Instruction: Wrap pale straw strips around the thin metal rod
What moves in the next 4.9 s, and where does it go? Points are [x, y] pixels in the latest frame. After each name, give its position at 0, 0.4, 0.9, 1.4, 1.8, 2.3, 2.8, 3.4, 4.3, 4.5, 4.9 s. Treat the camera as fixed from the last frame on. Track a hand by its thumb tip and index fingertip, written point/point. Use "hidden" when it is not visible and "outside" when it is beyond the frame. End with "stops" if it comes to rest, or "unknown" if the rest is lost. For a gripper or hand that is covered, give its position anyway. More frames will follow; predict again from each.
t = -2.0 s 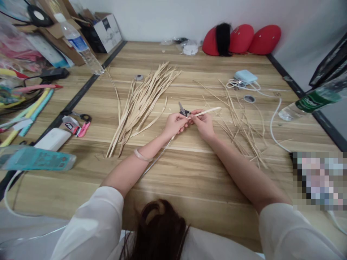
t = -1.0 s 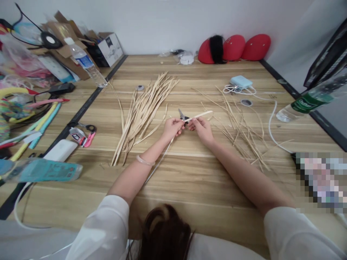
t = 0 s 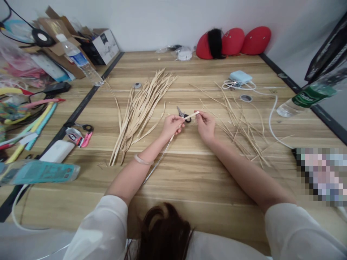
pale straw strip: [192, 116] [194, 115] [189, 117] [187, 118] stops
right hand: [197, 113]/[194, 112] [194, 115]/[198, 113] [186, 122]/[189, 118] [185, 123]/[185, 121] [185, 124]/[183, 120] [186, 124]/[184, 122] [186, 121]/[191, 117] [186, 121]/[188, 114] [189, 124]/[187, 118] stops

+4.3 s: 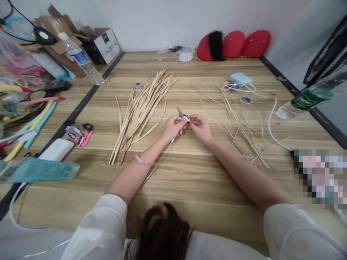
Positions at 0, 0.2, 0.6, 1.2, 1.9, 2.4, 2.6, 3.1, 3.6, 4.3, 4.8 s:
pale straw strip: [187, 119] [186, 119] [186, 120] [186, 121] [185, 121] [189, 128] stops
left hand: [188, 120]/[185, 122] [187, 120]/[185, 122] [187, 120]/[184, 119] [185, 118]/[182, 118] [181, 116]/[179, 117] [185, 120]/[184, 121] [185, 120]/[183, 120] [185, 120]/[183, 120] [184, 119]/[183, 120] [184, 118]/[184, 124] [182, 117]/[182, 124]
right hand: [190, 125]/[187, 119] [191, 125]/[188, 119] [191, 125]/[188, 119] [190, 125]/[191, 124] [189, 126]/[189, 126] [185, 123]/[186, 123] [184, 123]/[186, 122] [186, 125]/[183, 121] stops

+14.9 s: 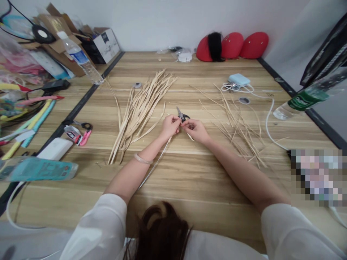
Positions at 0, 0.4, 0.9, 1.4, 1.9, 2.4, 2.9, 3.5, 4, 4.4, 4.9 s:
pale straw strip: [187, 131] [186, 131] [186, 130] [186, 131] [185, 131] [183, 133] [195, 123] [196, 120] [195, 117] stops
right hand: [184, 128]/[181, 127] [184, 129]/[182, 128] [184, 127]/[182, 126] [182, 127]/[182, 125] [181, 128]/[183, 125] [182, 128]/[180, 128] [184, 123]/[185, 124] [188, 120]/[198, 116] [196, 114]/[195, 115] [197, 114]/[198, 111] [194, 113]/[193, 114]

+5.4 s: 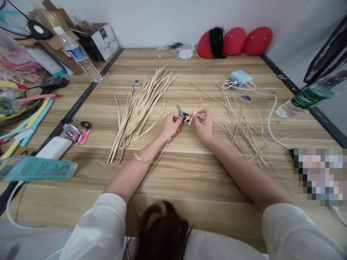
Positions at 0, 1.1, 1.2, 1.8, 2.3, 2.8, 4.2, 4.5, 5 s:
pale straw strip: [192, 117] [188, 119] [188, 119] [186, 118] [186, 118] [186, 119] stops
right hand: [192, 114]/[198, 113] [190, 118]/[188, 117] [189, 118]/[188, 117] [188, 120]/[186, 119] [192, 122]/[186, 119] [191, 123]/[184, 122] [190, 121]/[187, 119] [189, 121]/[186, 117] [190, 123]/[184, 121]

